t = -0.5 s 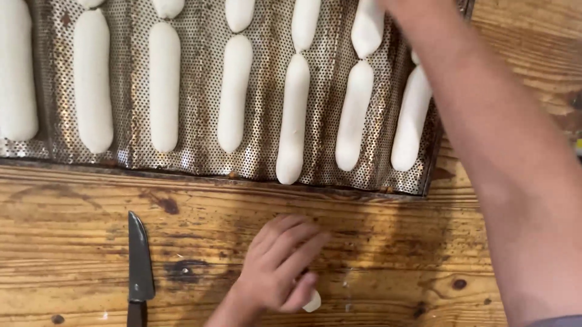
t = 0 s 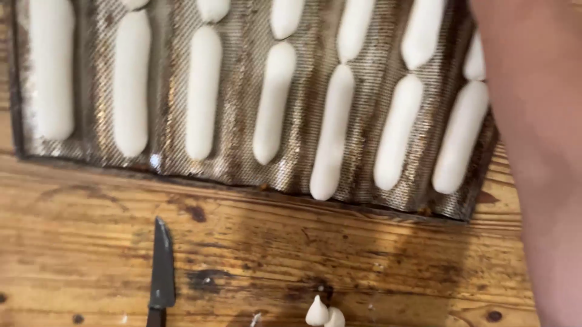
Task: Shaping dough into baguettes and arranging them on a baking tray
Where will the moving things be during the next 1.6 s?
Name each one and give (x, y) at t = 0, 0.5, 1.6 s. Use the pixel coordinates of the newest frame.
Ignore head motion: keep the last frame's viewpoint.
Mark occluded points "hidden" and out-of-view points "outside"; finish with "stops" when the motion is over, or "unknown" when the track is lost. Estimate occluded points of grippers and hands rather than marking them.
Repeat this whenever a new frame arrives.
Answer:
small white dough scraps: (325, 314) (325, 314) (307, 325)

